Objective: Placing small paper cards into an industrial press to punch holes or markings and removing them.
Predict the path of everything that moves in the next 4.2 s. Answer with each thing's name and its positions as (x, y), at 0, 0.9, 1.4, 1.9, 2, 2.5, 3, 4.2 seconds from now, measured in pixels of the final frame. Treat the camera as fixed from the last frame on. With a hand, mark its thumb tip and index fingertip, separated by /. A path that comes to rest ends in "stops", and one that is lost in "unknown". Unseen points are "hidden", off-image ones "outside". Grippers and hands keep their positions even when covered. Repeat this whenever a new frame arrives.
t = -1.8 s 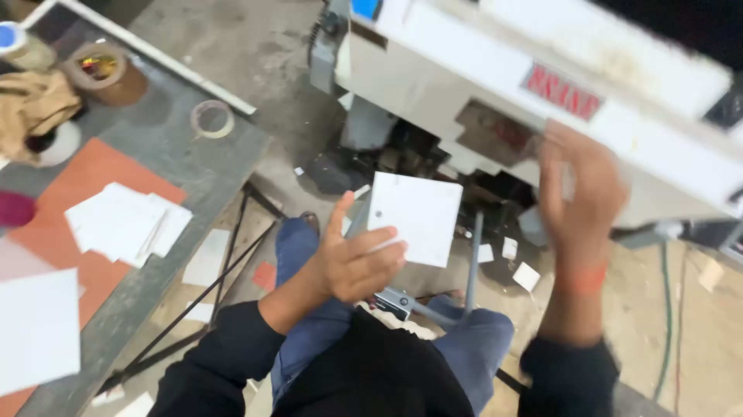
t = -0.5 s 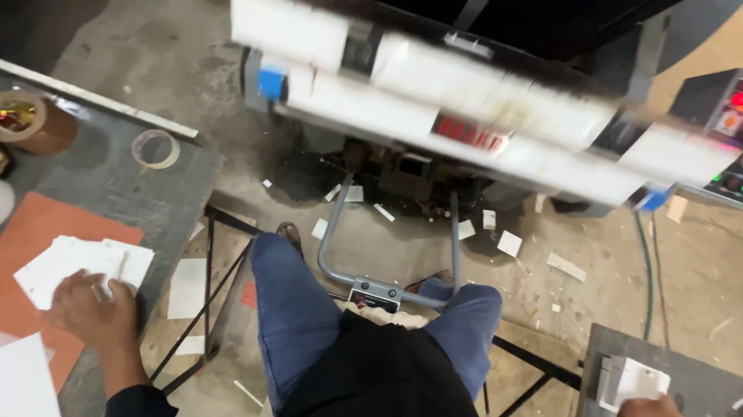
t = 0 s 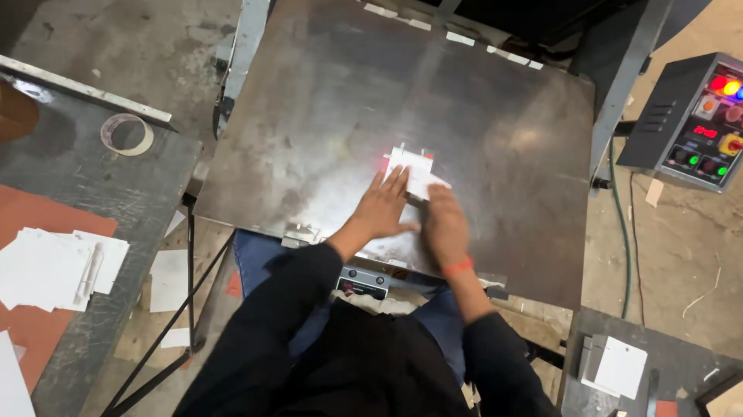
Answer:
white paper card: (407, 168) (70, 280) (53, 287) (36, 294) (36, 294) (36, 294) (36, 294) hidden
white paper card: (432, 185) hidden hidden hidden hidden (409, 180) (410, 193) (520, 205)
left hand: (416, 231)/(409, 186) (118, 286)/(109, 288) (334, 263)/(326, 260) (347, 280)/(330, 282) (349, 279)/(331, 282) (354, 292)/(343, 290) (425, 242)/(417, 196) (452, 203)/(475, 212)
right hand: (439, 208)/(436, 186) (475, 126)/(474, 118) (607, 369)/(636, 392) (608, 374)/(620, 393) (605, 374)/(619, 392) (603, 381)/(618, 395) (606, 379)/(623, 394) (513, 259)/(508, 254)

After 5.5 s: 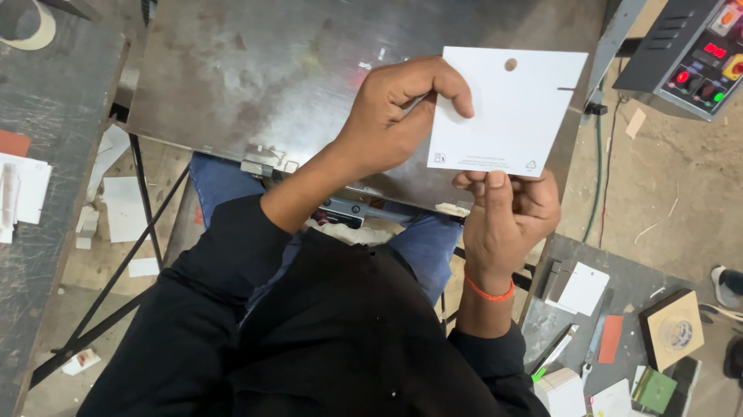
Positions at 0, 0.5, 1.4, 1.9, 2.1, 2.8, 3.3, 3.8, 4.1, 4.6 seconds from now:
white paper card: (504, 112) (451, 149) (427, 179) (422, 180) (421, 180) (422, 180) (423, 179) (441, 151) (461, 145) (482, 141)
left hand: (428, 102)/(459, 109) (398, 164)/(424, 160) (387, 201)/(404, 201) (386, 201)/(400, 199) (381, 199)/(397, 197) (388, 203)/(403, 203) (387, 203)/(403, 202) (387, 183)/(408, 177) (399, 177)/(421, 172) (416, 168)/(441, 165)
right hand: (502, 169)/(501, 166) (525, 185)/(506, 179) (498, 190)/(482, 192) (490, 181)/(472, 187) (499, 183)/(472, 182) (504, 181)/(477, 180) (505, 179)/(476, 180) (466, 200)/(452, 197) (459, 208)/(452, 200) (480, 210)/(470, 201)

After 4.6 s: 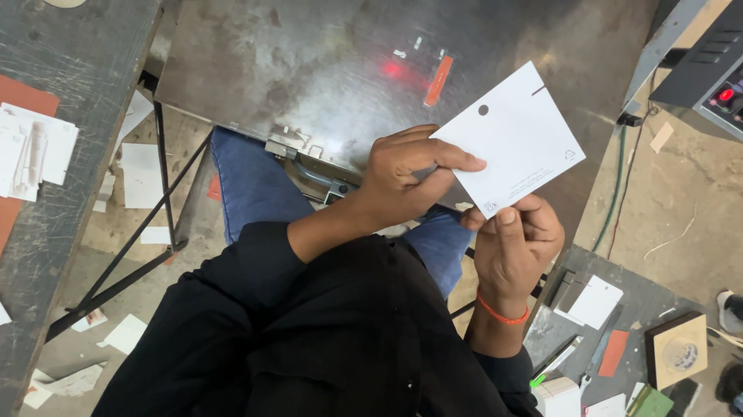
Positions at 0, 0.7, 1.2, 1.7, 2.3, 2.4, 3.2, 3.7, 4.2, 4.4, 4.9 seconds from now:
white paper card: (509, 141) (507, 141) (489, 159) (484, 160) (490, 154) (491, 150) (489, 153) (476, 153) (459, 151) (450, 151) (446, 152)
left hand: (448, 162)/(476, 160) (444, 165)/(469, 164) (430, 173)/(452, 176) (426, 176)/(450, 178) (427, 158)/(455, 161) (427, 151)/(456, 155) (424, 145)/(451, 152) (412, 149)/(439, 155) (401, 148)/(425, 152) (394, 149)/(419, 152) (391, 150)/(416, 155)
right hand: (509, 210)/(499, 200) (505, 210)/(496, 201) (541, 202)/(533, 191) (535, 197)/(524, 192) (529, 201)/(519, 193) (523, 202)/(513, 195) (518, 205)/(505, 197) (509, 204)/(498, 196) (501, 202)/(489, 193) (495, 201)/(482, 193) (490, 197)/(479, 192)

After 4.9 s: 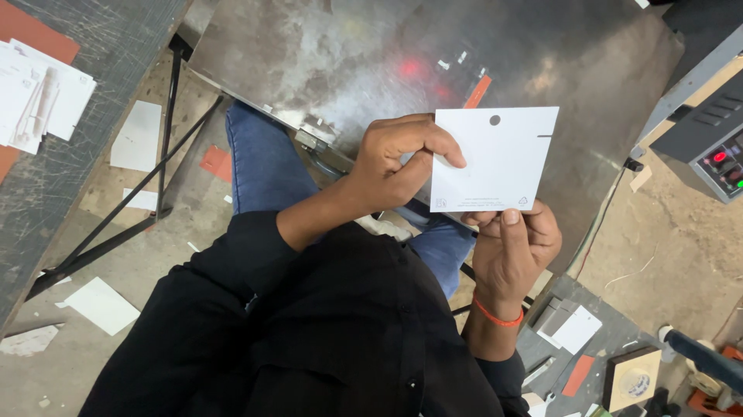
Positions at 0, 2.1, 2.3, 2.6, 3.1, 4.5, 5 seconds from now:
white paper card: (491, 160) outside outside outside outside outside hidden
white paper card: (577, 329) (577, 329) (577, 329) (632, 301) (524, 118) (482, 56) hidden
left hand: (428, 149)/(455, 158) outside (55, 101)/(31, 99) (358, 205)/(360, 198) (361, 216)/(371, 199) (390, 217)/(383, 219) outside

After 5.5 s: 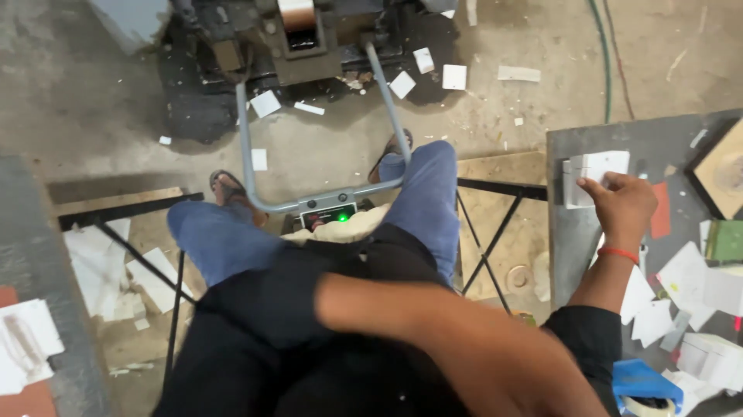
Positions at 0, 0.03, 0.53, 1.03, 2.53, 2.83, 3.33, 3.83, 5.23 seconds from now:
white paper card: (605, 174) (601, 172) (592, 176) (508, 107) hidden hidden hidden (285, 136) hidden
white paper card: hidden hidden hidden (573, 202) (612, 184) (585, 187) (632, 159) (296, 83) hidden
left hand: (529, 368)/(561, 376) (504, 353)/(537, 361) (303, 219)/(299, 221) (323, 117)/(329, 109) (173, 253)/(167, 249) (270, 214)/(262, 207) (312, 208)/(308, 204) (336, 186)/(300, 126) (290, 222)/(284, 218)
right hand: (581, 180)/(608, 194) (580, 180)/(606, 192) (573, 193)/(580, 201) (515, 150)/(510, 128) (583, 177)/(606, 176) (568, 199)/(593, 212) (613, 202)/(610, 198) (322, 105)/(300, 82) unknown

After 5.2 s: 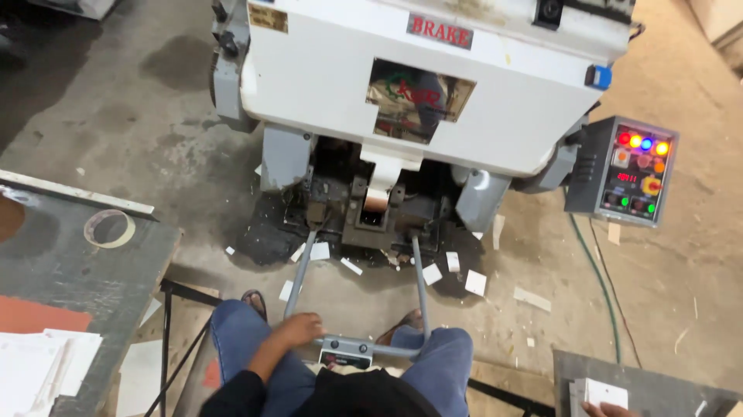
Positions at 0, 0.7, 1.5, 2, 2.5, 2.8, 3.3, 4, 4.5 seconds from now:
white paper card: hidden (388, 130) (195, 295) (27, 361) (37, 362) (37, 362) (37, 362) (37, 362) hidden
white paper card: hidden (641, 340) (383, 190) hidden hidden hidden (398, 139) (335, 280) hidden
white paper card: hidden hidden (605, 398) (605, 398) (605, 398) (621, 406) (606, 385) (594, 379) (642, 345)
left hand: (321, 334)/(316, 330) (383, 271)/(381, 269) (197, 321)/(199, 299) (84, 365)/(53, 361) (326, 334)/(322, 325) (331, 336)/(330, 330) (400, 292)/(402, 287) (323, 294)/(337, 272) unknown

